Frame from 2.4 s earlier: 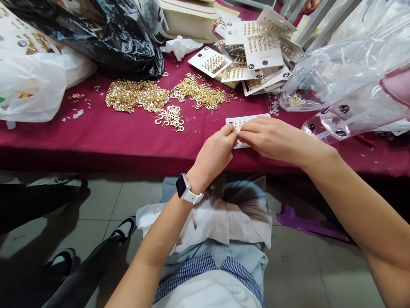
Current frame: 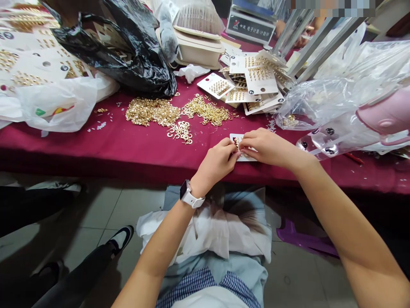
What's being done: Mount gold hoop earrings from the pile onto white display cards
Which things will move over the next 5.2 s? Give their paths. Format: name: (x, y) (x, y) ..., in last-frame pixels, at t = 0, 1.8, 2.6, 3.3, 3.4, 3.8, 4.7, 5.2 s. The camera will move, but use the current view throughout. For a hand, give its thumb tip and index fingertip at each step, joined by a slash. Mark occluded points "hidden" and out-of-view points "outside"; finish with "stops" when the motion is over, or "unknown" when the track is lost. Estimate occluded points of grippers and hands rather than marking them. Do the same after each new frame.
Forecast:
small bunch of gold earrings: hidden hidden hidden hidden hidden (154, 102) (170, 97) (236, 111)
left hand: (238, 153)/(237, 155) (237, 151)/(237, 156) (235, 152)/(237, 157) (231, 150)/(237, 142) (231, 151)/(236, 145) (234, 155)/(237, 158) (233, 153)/(240, 148) (234, 151)/(234, 155)

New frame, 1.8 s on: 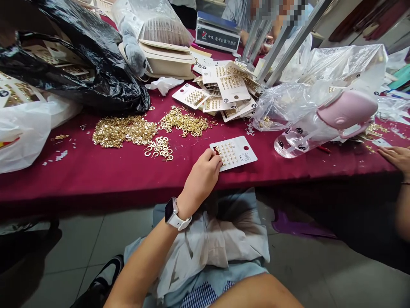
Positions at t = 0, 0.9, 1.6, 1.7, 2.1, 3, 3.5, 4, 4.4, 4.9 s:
small bunch of gold earrings: hidden hidden hidden hidden (125, 124) (141, 118) (214, 123) (215, 127) (219, 127) (220, 128)
left hand: (221, 161)/(222, 166) (220, 163)/(222, 167) (215, 161)/(220, 152) (215, 162)/(220, 154) (219, 166)/(223, 167) (217, 164)/(224, 157) (218, 162)/(219, 165) stops

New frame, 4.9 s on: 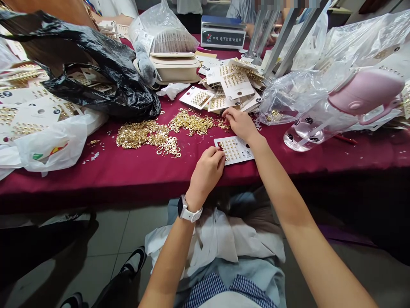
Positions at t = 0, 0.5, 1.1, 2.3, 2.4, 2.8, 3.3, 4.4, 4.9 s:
left hand: (225, 156)/(226, 159) (225, 156)/(226, 159) (225, 157)/(225, 159) (224, 157)/(226, 160) (224, 157)/(226, 160) (225, 157)/(225, 160) (224, 157)/(226, 160) (220, 148)/(223, 150) (221, 148)/(222, 151)
right hand: (227, 116)/(221, 117) (223, 116)/(224, 121) (230, 115)/(230, 120) (256, 122)/(254, 123) (257, 122)/(255, 123) (257, 121)/(257, 117) (257, 120)/(255, 121) (225, 145)/(225, 146) (224, 144)/(225, 145)

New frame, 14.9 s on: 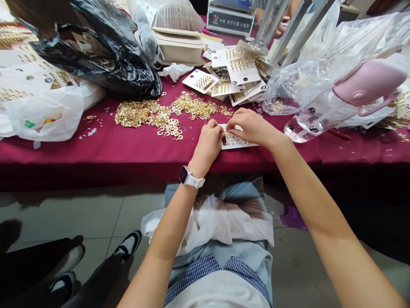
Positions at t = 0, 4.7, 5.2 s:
right hand: (229, 129)/(225, 133) (223, 121)/(220, 124) (222, 123)/(220, 127)

